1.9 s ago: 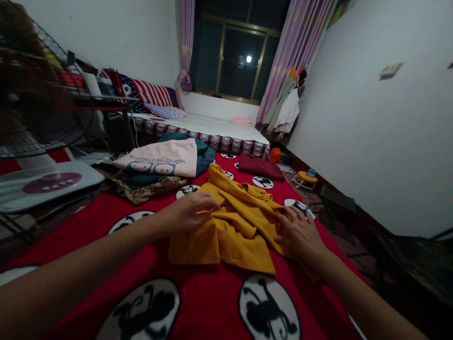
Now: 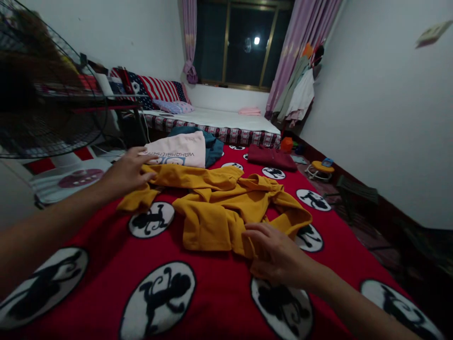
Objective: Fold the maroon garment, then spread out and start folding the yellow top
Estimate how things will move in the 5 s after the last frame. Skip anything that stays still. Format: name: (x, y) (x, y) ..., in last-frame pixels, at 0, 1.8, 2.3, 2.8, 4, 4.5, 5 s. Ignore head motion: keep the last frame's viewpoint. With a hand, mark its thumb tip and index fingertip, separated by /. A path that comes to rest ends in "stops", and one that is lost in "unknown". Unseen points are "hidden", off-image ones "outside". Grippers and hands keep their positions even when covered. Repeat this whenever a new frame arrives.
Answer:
yellow long-sleeved top: (225, 203) (247, 232) (247, 199) (255, 211) (246, 216) (253, 219) (249, 222)
left hand: (159, 170)/(157, 157) (217, 179)/(216, 183) (209, 127)/(206, 128) (231, 231)/(252, 220) (175, 239)/(178, 238) (248, 207)/(249, 191) unknown
right hand: (258, 262)/(242, 237) (275, 186)/(271, 185) (293, 148)/(297, 147) (288, 239)/(281, 233) (324, 246)/(318, 243) (319, 221)/(317, 213) (300, 242)/(303, 229)

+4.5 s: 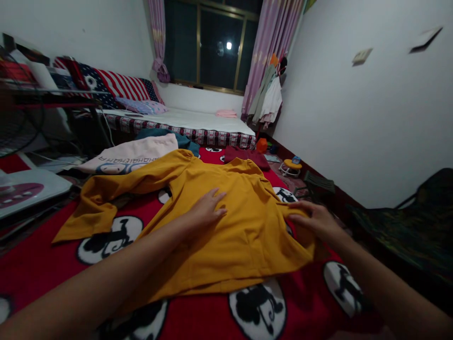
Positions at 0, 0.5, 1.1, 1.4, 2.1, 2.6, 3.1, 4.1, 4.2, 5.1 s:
yellow long-sleeved top: (230, 222) (227, 225) (229, 227) (233, 226) (227, 219) (231, 220) (223, 218) (229, 216) (229, 215) (215, 228)
right hand: (288, 216)/(287, 209) (274, 239)/(277, 225) (286, 239)/(283, 242) (254, 174)/(256, 167) (248, 164)/(252, 161) (239, 180)/(242, 172) (240, 179)/(244, 172) (240, 175)/(242, 177) (239, 172)/(240, 175) (224, 194)/(224, 185)

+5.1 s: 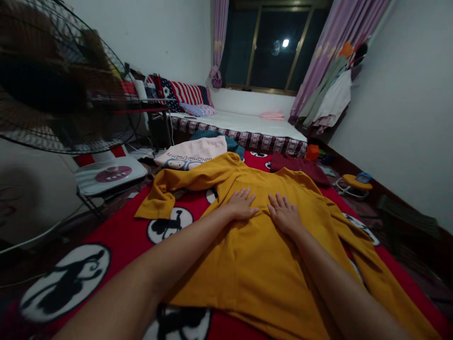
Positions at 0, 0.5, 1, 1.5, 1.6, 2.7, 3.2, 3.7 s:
yellow long-sleeved top: (255, 241) (256, 237) (256, 236) (266, 245) (265, 246) (260, 243) (276, 246) (295, 247)
left hand: (259, 210)/(255, 196) (187, 196)/(181, 194) (160, 160)/(164, 166) (310, 206)/(318, 185) (284, 209)/(290, 195) (203, 226)/(201, 212) (242, 228)/(242, 215) (276, 262)/(276, 237)
right hand: (269, 206)/(270, 196) (270, 207)/(270, 197) (271, 206)/(270, 200) (266, 210)/(263, 211) (265, 210)/(262, 210) (264, 196)/(274, 191) (283, 180)/(283, 180) (305, 195)/(305, 197)

